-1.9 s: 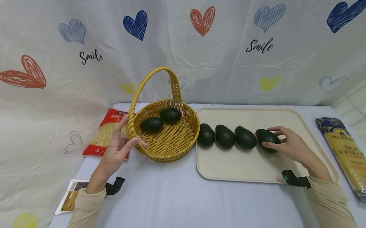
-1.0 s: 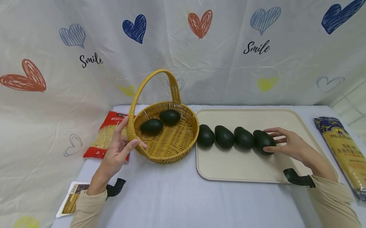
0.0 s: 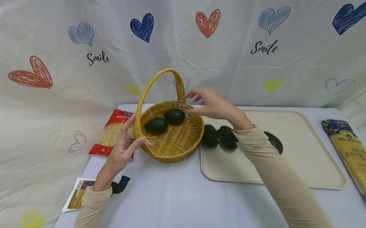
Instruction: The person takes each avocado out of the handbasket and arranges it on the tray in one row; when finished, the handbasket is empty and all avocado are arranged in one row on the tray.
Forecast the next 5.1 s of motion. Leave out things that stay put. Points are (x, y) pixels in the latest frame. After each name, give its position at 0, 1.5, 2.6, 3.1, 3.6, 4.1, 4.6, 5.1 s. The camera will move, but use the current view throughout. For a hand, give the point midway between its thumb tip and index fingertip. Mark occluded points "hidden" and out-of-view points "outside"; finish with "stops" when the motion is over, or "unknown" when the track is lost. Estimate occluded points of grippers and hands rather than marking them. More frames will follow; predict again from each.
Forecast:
dark green avocado: (156, 125) (154, 129) (154, 132) (160, 126) (200, 117) (278, 122) (307, 138) (298, 146)
right hand: (192, 106) (157, 128) (155, 133) (161, 127) (203, 117) (284, 121) (312, 135) (302, 144)

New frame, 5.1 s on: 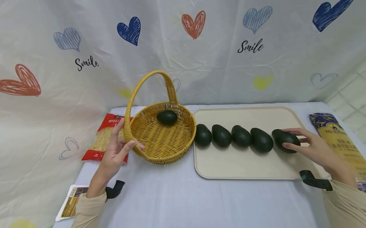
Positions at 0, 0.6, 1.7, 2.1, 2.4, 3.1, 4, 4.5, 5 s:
dark green avocado: (166, 117) (166, 117) (166, 117) (166, 117) (166, 117) (165, 116) (162, 126) (162, 128) (174, 118)
right hand: (290, 138) (289, 140) (208, 121) (163, 124) (154, 115) (164, 115) (161, 128) (161, 129) (175, 119)

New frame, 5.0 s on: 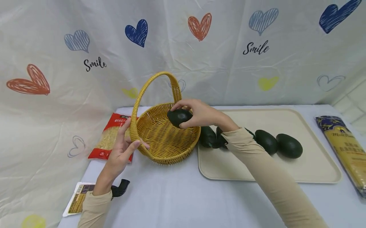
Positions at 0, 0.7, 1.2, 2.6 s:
dark green avocado: (180, 117) (284, 118) (325, 141) (319, 148)
right hand: (181, 119) (287, 118) (326, 136) (323, 146)

